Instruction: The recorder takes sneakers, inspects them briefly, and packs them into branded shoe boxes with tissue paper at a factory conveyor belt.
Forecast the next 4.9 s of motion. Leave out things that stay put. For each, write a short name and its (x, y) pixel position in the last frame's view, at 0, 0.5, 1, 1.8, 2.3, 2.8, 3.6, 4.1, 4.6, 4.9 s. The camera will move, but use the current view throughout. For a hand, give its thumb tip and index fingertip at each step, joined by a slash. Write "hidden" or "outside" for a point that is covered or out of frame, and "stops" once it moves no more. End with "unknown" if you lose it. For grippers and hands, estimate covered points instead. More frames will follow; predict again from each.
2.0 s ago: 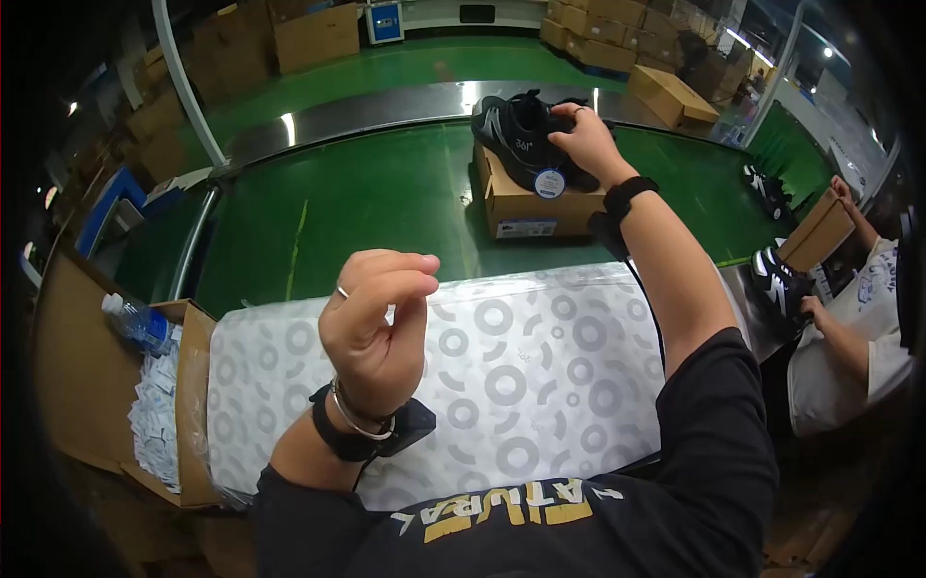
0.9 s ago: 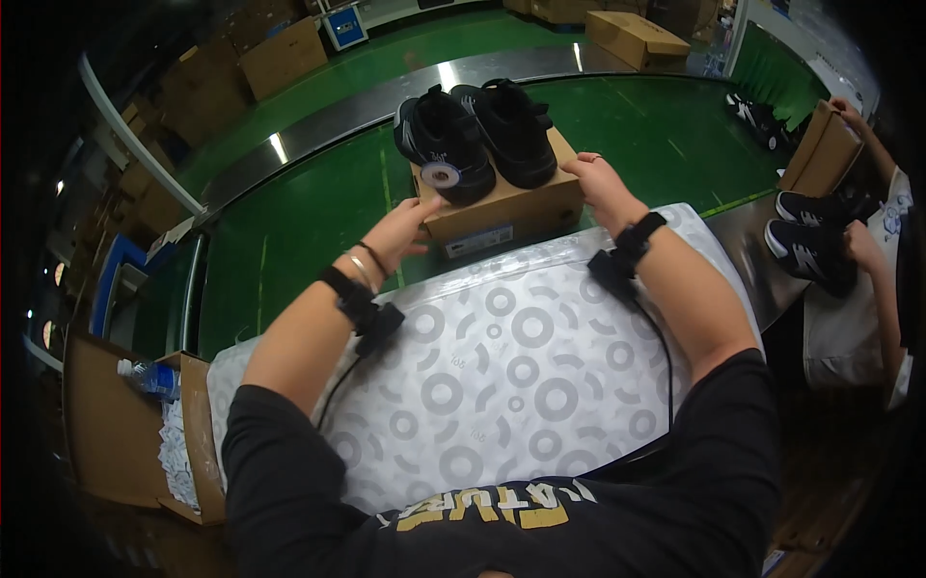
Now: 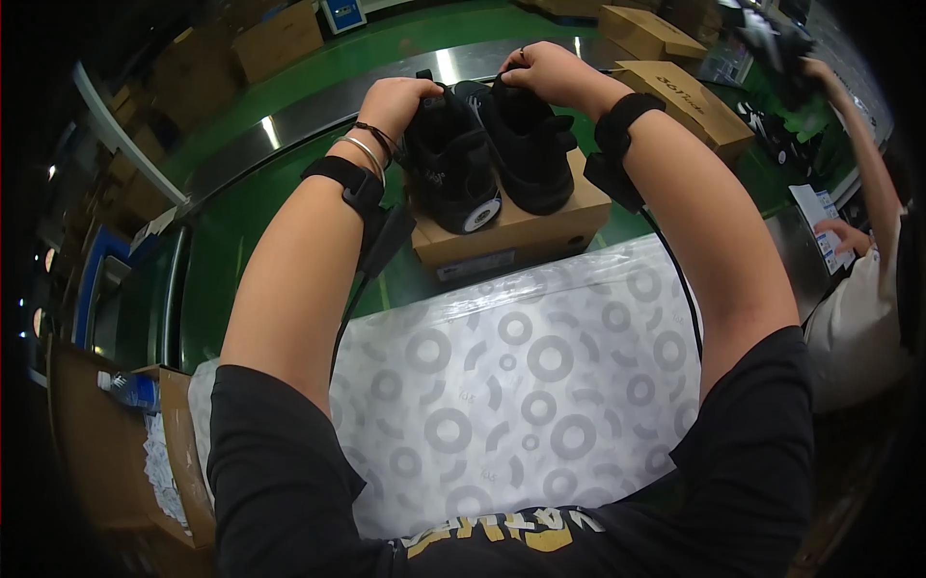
brown 361 kids shoe box: (509, 224) (509, 224) (509, 224) (509, 224) (509, 224) (509, 224) (509, 224) (509, 224) (509, 224) (409, 182)
black sneaker with round tag: (451, 162) (368, 204) (455, 365) hidden hidden hidden hidden hidden hidden hidden
black sneaker: (524, 144) (492, 155) (434, 176) (434, 176) (434, 176) (512, 246) (556, 424) hidden hidden hidden
patterned tissue paper sheet: (499, 383) (499, 383) (342, 425) (513, 313) (524, 380) (521, 392) (513, 397) (487, 362) (479, 421) (480, 411)
left hand: (436, 87)/(437, 91) (334, 349)/(271, 288) (214, 483)/(214, 481) outside/(314, 570) (466, 439)/(480, 382) (469, 434)/(481, 363) (449, 424)/(450, 336) (337, 351)/(395, 299) (339, 349)/(307, 294) (335, 266)/(320, 249)
right hand: (503, 80)/(505, 75) (326, 136)/(334, 132) (423, 318)/(422, 290) (408, 318)/(352, 285) (566, 217)/(577, 133) (582, 280)/(581, 230) (732, 364)/(733, 336) (476, 549)/(476, 526) (572, 240)/(552, 216) (516, 217)/(525, 172)

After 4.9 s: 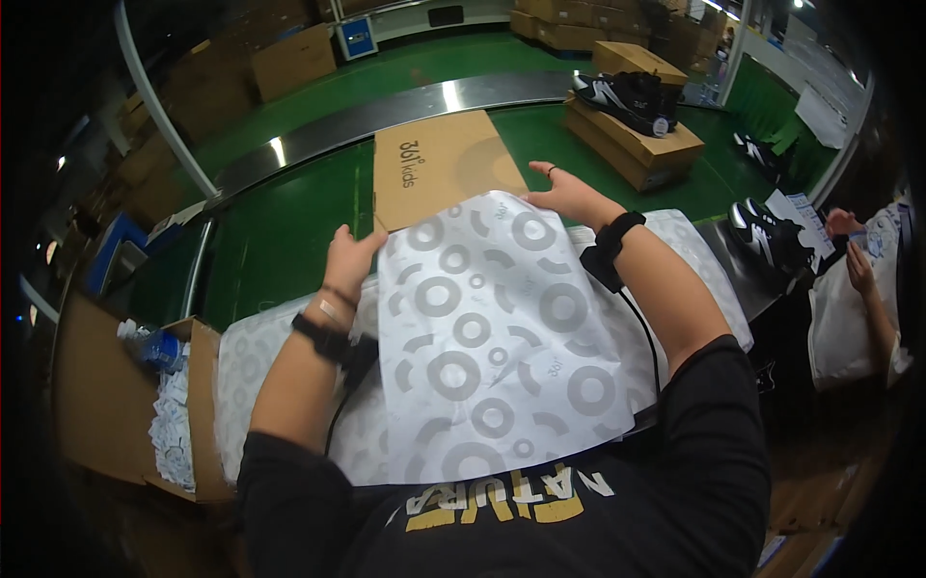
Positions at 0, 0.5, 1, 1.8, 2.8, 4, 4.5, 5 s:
brown 361 kids shoe box: (441, 171) (462, 171) (430, 190) (430, 190) (430, 190) (434, 184) (352, 169) (352, 169)
patterned tissue paper sheet: (499, 340) (499, 340) (497, 349) (427, 177) (416, 185) hidden hidden hidden
brown 361 kids shoe box: (634, 142) (634, 142) (634, 142) (634, 142) (634, 142) (609, 138) (436, 171) (436, 171)
black sneaker with round tag: (625, 101) (625, 101) (625, 101) (625, 101) (625, 101) (625, 101) (483, 121) (485, 151)
black sneaker: (648, 87) (648, 87) (648, 87) (648, 87) (648, 87) (648, 87) (531, 112) (541, 138)
left hand: (378, 232)/(363, 222) (407, 215)/(417, 228) (446, 391)/(414, 335) (387, 217)/(374, 194) (128, 336)/(128, 334) (431, 246)/(423, 199) (482, 138)/(466, 106) (471, 118)/(460, 103)
right hand: (522, 199)/(528, 170) (590, 160)/(565, 179) (587, 384)/(564, 335) (472, 200)/(482, 167) (479, 282)/(474, 257) (614, 151)/(650, 164) (532, 111)/(560, 68) (559, 108)/(563, 87)

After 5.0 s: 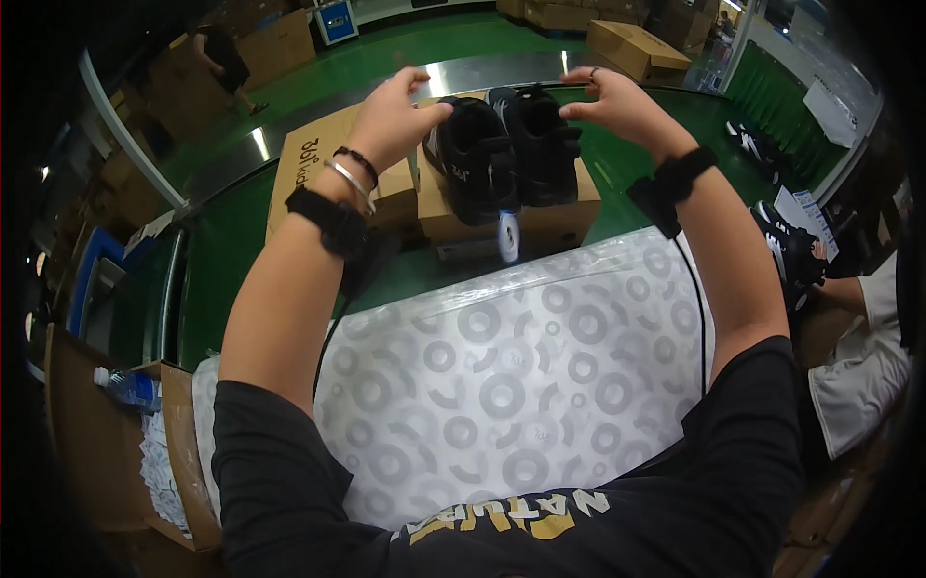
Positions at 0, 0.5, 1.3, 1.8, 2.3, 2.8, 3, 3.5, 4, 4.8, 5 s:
black sneaker with round tag: (472, 159) (468, 166) (309, 387) (432, 390) (389, 547) hidden hidden hidden hidden hidden hidden
black sneaker: (540, 142) (533, 148) (446, 186) (446, 186) (446, 186) (446, 186) (446, 186) (504, 341) (542, 416) stops
patterned tissue paper sheet: (499, 383) (499, 383) (499, 383) (346, 414) (274, 282) (507, 366) (494, 383) (460, 424) (458, 398) (488, 383) (472, 388)
left hand: (453, 120)/(440, 100) (464, 88)/(457, 103) (284, 404)/(287, 335) (242, 489)/(238, 488) (347, 478)/(354, 474) (446, 410)/(457, 352) unknown
right hand: (563, 106)/(567, 79) (524, 84)/(523, 91) (304, 316)/(278, 239) (405, 301)/(405, 301) (237, 348)/(233, 342) (574, 258)/(586, 201) (494, 172)/(530, 109) (569, 464)/(566, 459) (719, 358)/(718, 346) (735, 344)/(733, 338) (705, 358)/(704, 352)

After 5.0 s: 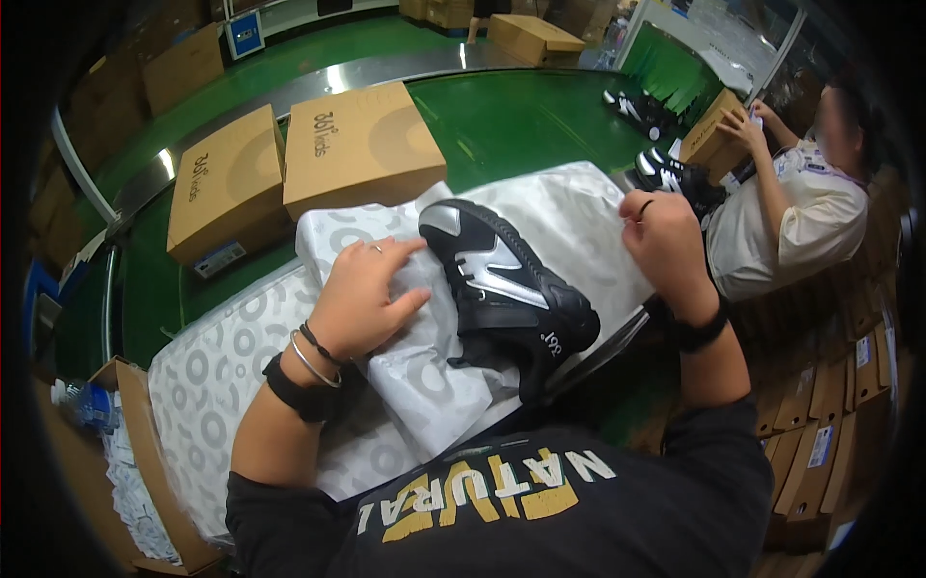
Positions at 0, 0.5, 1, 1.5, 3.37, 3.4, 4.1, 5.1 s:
brown 361 kids shoe box: (362, 147) (362, 147) (362, 147) (359, 138) (397, 135) (409, 136) stops
patterned tissue paper sheet: (427, 340) (450, 266) (463, 315) (469, 313) (500, 256) (495, 257) (460, 277) (400, 133)
left hand: (420, 300)/(422, 252) (319, 199)/(346, 181) (308, 230)/(291, 202) (326, 233)/(301, 207) (438, 256)/(431, 198) (475, 297)/(477, 230) (439, 343)/(365, 292) (145, 272)/(140, 258)
right hand: (633, 223)/(630, 217) (493, 425)/(474, 401) (458, 169)/(440, 164) (477, 167)/(454, 157) (575, 75)/(578, 67) (581, 75)/(580, 64) (582, 321)/(537, 267) (445, 160)/(436, 151)

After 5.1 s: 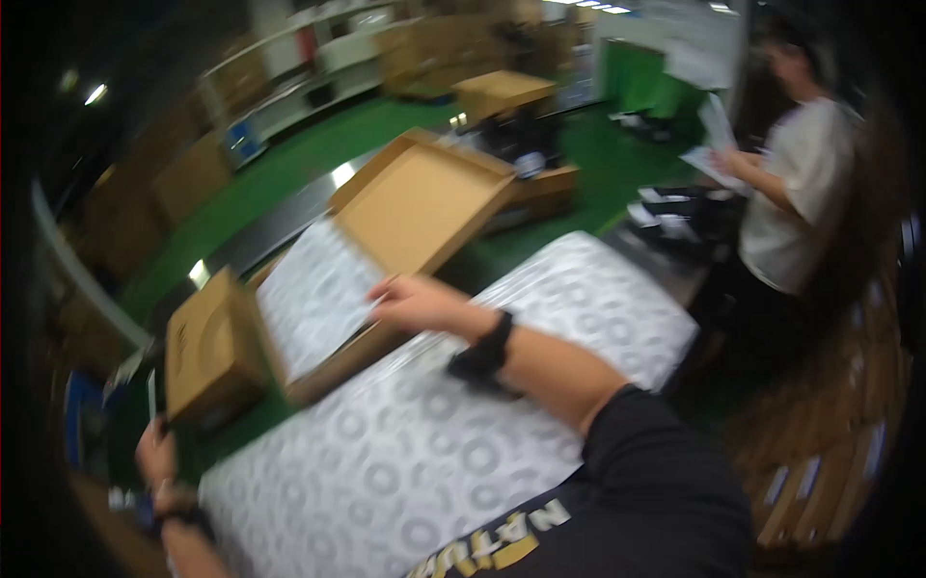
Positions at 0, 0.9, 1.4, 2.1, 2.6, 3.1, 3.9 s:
brown 361 kids shoe box: (321, 321) (321, 321) (321, 321) (294, 339) (261, 329) (270, 341) (281, 329)
brown 361 kids shoe box: (535, 195) (535, 195) (535, 195) (535, 195) (535, 195) (535, 195) (425, 212)
left hand: (169, 433)/(163, 420) (170, 494)/(166, 489) outside (262, 382)/(233, 353) (226, 365)/(232, 342) (253, 364)/(253, 347) (279, 375)/(254, 347)
right hand: (371, 316)/(368, 300) (370, 311)/(370, 319) (385, 306)/(387, 316) (415, 331)/(417, 323) (375, 355)/(328, 308) (354, 358)/(301, 333) (472, 209)/(470, 194)

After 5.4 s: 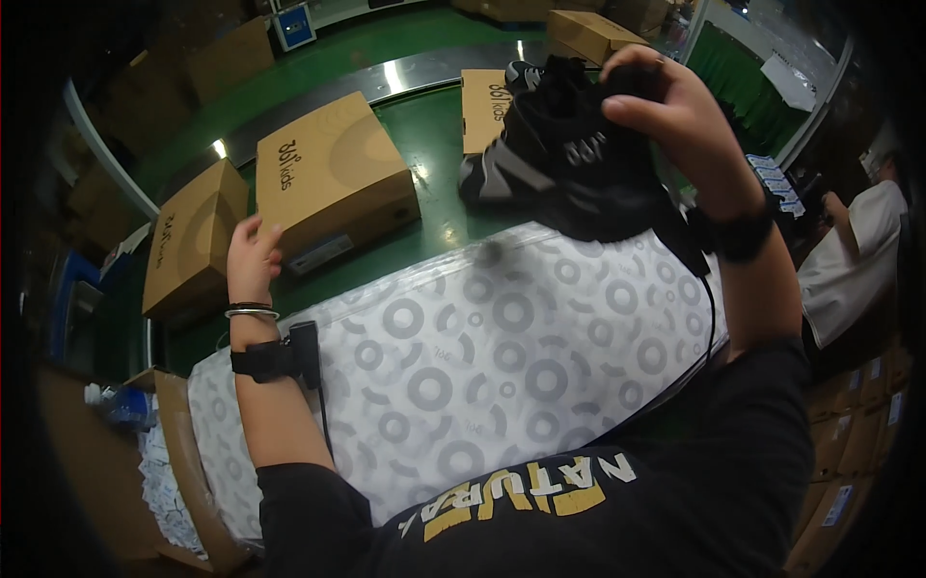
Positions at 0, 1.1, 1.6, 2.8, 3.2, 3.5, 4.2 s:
brown 361 kids shoe box: (336, 181) (305, 193) stops
black sneaker with round tag: (564, 162) (478, 339) (456, 385) hidden hidden hidden hidden
black sneaker: (528, 77) (528, 77) (528, 77) (539, 112) (608, 252) (693, 255) (645, 225)
patterned tissue paper sheet: (463, 376) (463, 376) (317, 433) (509, 338) (445, 324) (468, 287) (498, 388)
left hand: (289, 230)/(270, 210) (268, 482)/(234, 474) (231, 425)/(226, 388) (506, 357)/(515, 299) (510, 348)/(516, 303) (536, 359)/(559, 299) (603, 297)/(615, 282)
right hand: (603, 104)/(603, 74) (463, 253)/(459, 242) (388, 251)/(383, 211) (548, 106)/(548, 86) (737, 244)/(706, 206) (721, 267)/(732, 232) (726, 199)/(703, 194)

